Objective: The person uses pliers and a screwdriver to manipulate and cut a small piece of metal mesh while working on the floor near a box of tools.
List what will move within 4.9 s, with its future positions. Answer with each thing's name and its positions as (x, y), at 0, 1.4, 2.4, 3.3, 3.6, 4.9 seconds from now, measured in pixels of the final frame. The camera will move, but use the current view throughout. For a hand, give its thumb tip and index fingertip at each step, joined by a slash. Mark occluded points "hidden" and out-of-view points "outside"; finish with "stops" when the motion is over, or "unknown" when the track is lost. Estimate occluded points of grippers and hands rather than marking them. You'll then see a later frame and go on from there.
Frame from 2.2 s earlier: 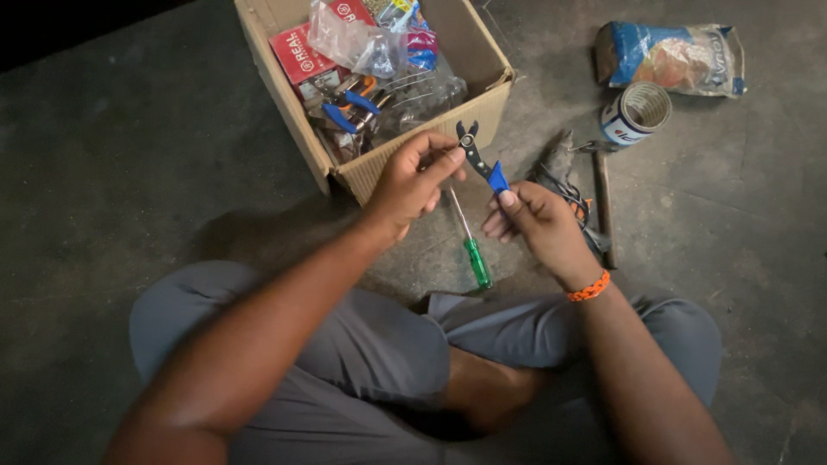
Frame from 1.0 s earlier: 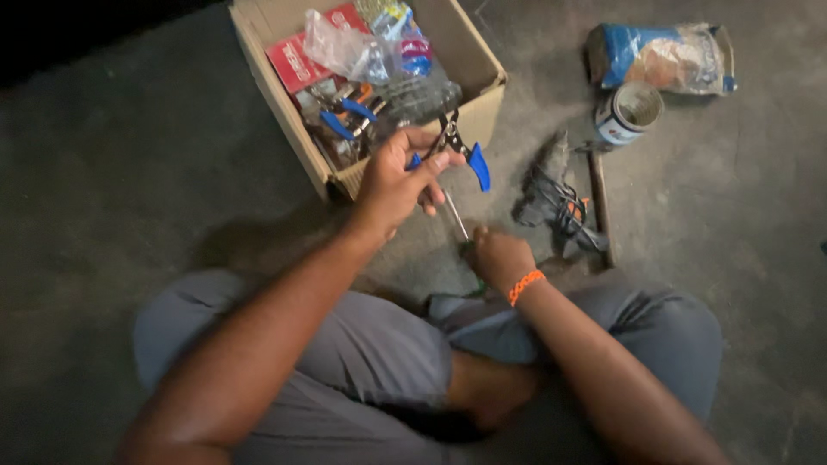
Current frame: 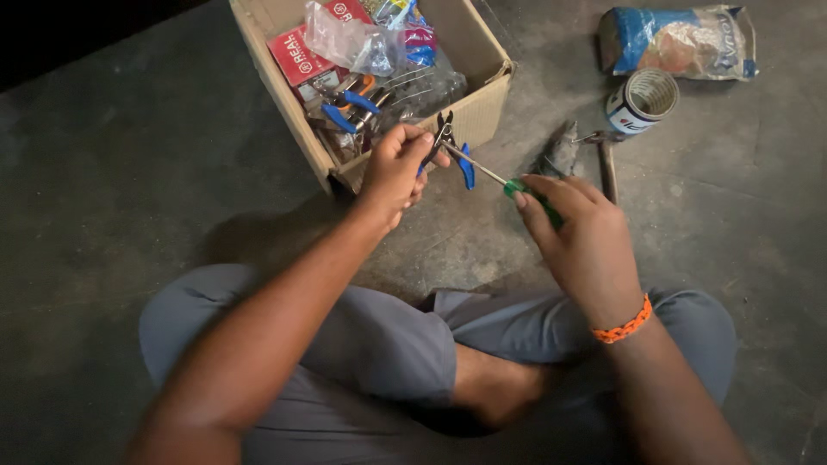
blue-handled wire stripper pliers: (445, 143) (442, 147) (441, 152) (441, 151) (441, 149) (430, 129)
green-handled screwdriver: (509, 186) (504, 197) (500, 198) (502, 195) (500, 193) (468, 222)
left hand: (429, 136)/(429, 143) (432, 143)/(432, 151) (430, 145)/(429, 154) (429, 142)/(429, 149) (428, 142)/(428, 147) (408, 124)/(410, 128)
right hand: (519, 200)/(526, 179) (505, 208)/(515, 195) (501, 216)/(507, 187) (508, 210)/(511, 191) (503, 210)/(515, 191) (481, 228)/(482, 216)

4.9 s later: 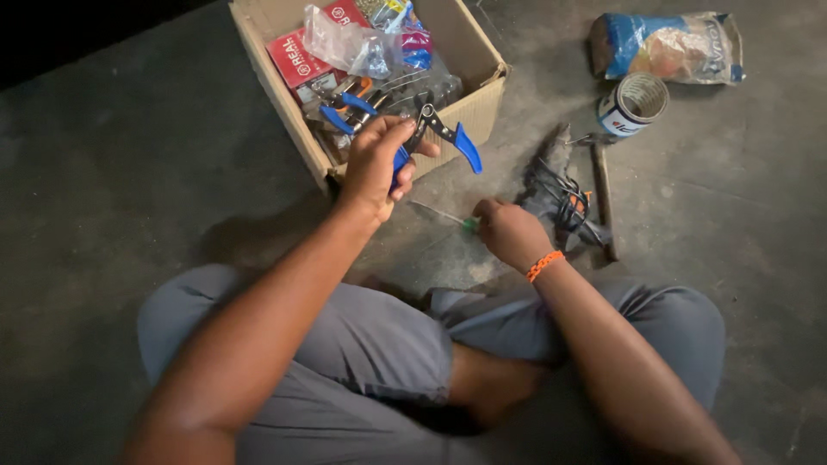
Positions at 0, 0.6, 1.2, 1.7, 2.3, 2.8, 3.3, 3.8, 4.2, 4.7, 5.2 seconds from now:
blue-handled wire stripper pliers: (429, 129) (455, 145) (461, 167) (459, 178) (459, 176) (459, 177) (457, 179) (455, 179) (438, 154) (437, 149) (428, 148)
green-handled screwdriver: (465, 222) (466, 236) (466, 236) hidden hidden hidden hidden hidden (469, 234) (466, 234) (524, 200)
left hand: (408, 124)/(409, 128) (433, 137)/(444, 143) (416, 136)/(462, 166) (419, 147)/(485, 190) (421, 144)/(476, 192) (422, 142)/(479, 191) (424, 145)/(475, 196) (428, 148)/(470, 198) (406, 126)/(454, 159) (403, 118)/(430, 141) (398, 115)/(426, 139)
right hand: (478, 227)/(479, 216) (507, 174)/(487, 173) (490, 189)/(476, 198) (467, 204)/(454, 194) (467, 203)/(454, 203) (468, 203)/(453, 213) (463, 207)/(448, 217) (458, 211)/(444, 227) (473, 248)/(484, 236) (479, 232)/(480, 223) (543, 225)/(547, 207)

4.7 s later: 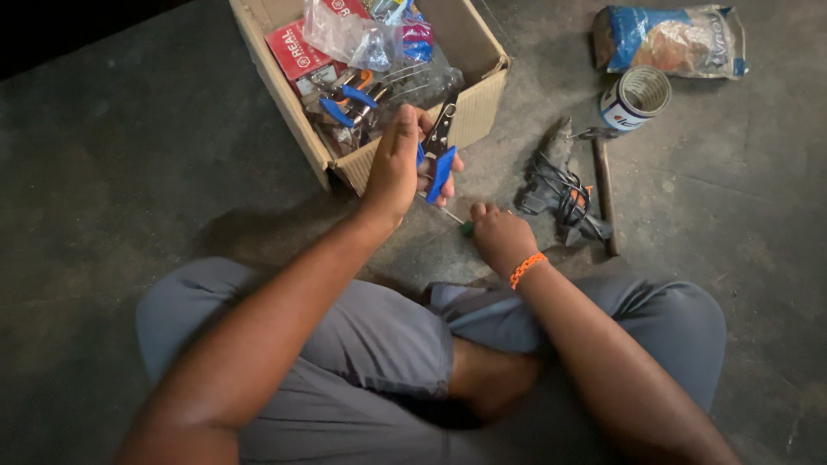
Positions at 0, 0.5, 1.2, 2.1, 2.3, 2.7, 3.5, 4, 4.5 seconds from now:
green-handled screwdriver: (467, 227) (526, 192) (498, 189) (500, 196) (499, 194) (495, 199) (490, 205) stops
left hand: (404, 109)/(431, 133) (399, 107)/(427, 131) (406, 111)/(428, 129) (417, 117)/(428, 147) (417, 117)/(426, 146) (419, 119)/(422, 147) stops
right hand: (480, 226)/(482, 216) (546, 217)/(550, 199) (503, 208)/(509, 181) (506, 213)/(510, 187) (505, 211)/(511, 187) (490, 216)/(503, 188) (484, 221)/(505, 212) (488, 211)/(503, 217) (482, 211)/(494, 197)

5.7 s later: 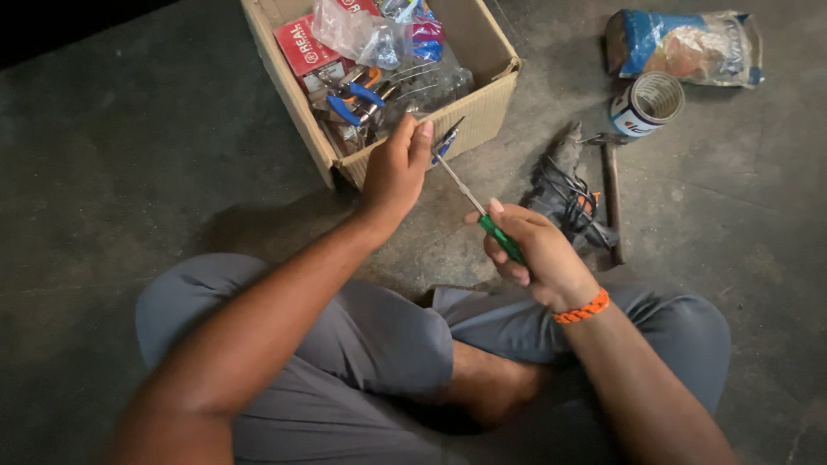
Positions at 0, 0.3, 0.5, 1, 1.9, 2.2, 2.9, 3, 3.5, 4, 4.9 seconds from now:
blue-handled wire stripper pliers: (443, 141) (434, 138) (430, 136) (422, 153) (445, 155) (450, 157) (462, 178) stops
green-handled screwdriver: (485, 218) (481, 214) (472, 212) (474, 211) (501, 205) (509, 209) stops
left hand: (428, 128)/(419, 142) (425, 127)/(409, 134) (413, 123)/(397, 135) (411, 139)/(394, 150) (428, 136)/(419, 158) (428, 135)/(428, 156) (438, 158)/(441, 180) stops
right hand: (496, 201)/(470, 222) (495, 200)/(474, 212) (486, 203)/(460, 211) (466, 223)/(468, 204) (500, 211)/(513, 195) (502, 219)/(513, 199) (525, 210)/(549, 175) (521, 215)/(547, 176) (515, 228)/(542, 194) (513, 222)/(547, 193) (519, 224)/(552, 193)

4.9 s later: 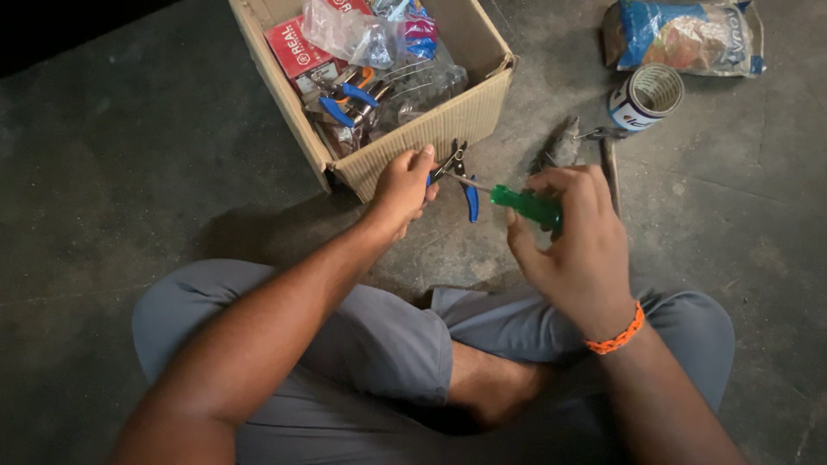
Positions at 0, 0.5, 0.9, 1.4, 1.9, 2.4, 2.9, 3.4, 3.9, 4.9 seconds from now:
blue-handled wire stripper pliers: (456, 168) (457, 167) (456, 172) (465, 186) (444, 184) (448, 179) (456, 176) (457, 179) (465, 183) (468, 182)
green-handled screwdriver: (499, 195) (503, 197) (524, 194) (527, 184) (511, 212) (502, 217) (500, 223) (485, 250) stops
left hand: (430, 148)/(436, 169) (430, 149)/(435, 170) (442, 150)/(435, 171) (467, 185)/(443, 181) (447, 161)/(429, 174) stops
right hand: (508, 212)/(540, 180) (516, 199)/(544, 183) (540, 182)/(561, 181) (537, 173)/(555, 169) (527, 190)/(536, 191) (519, 193)/(526, 203) (514, 203)/(543, 199) (512, 235)/(534, 234) (489, 203)/(475, 204) (486, 202)/(479, 208)

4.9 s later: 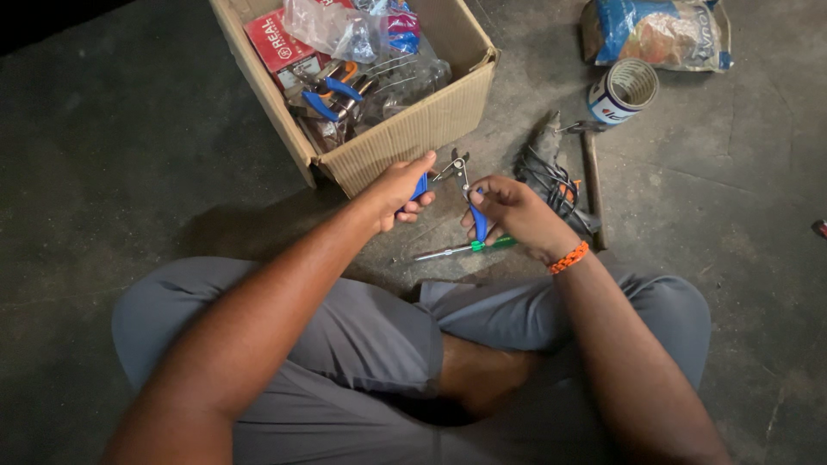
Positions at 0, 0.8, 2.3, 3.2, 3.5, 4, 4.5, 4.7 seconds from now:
blue-handled wire stripper pliers: (456, 177) (553, 117) (478, 120) (456, 200) (438, 209) stops
left hand: (430, 154)/(433, 177) (449, 169)/(445, 175) (417, 115)/(410, 130) (408, 175)/(385, 158) (402, 168)/(388, 163) (412, 196)/(394, 174) (405, 206)/(394, 192) (403, 212)/(394, 197)
right hand: (474, 197)/(467, 203) (569, 143)/(555, 147) (521, 146)/(501, 145) (496, 198)/(495, 195) (454, 189)/(453, 180) (428, 151)/(431, 145) (429, 112)/(434, 112) (388, 88)/(390, 79)

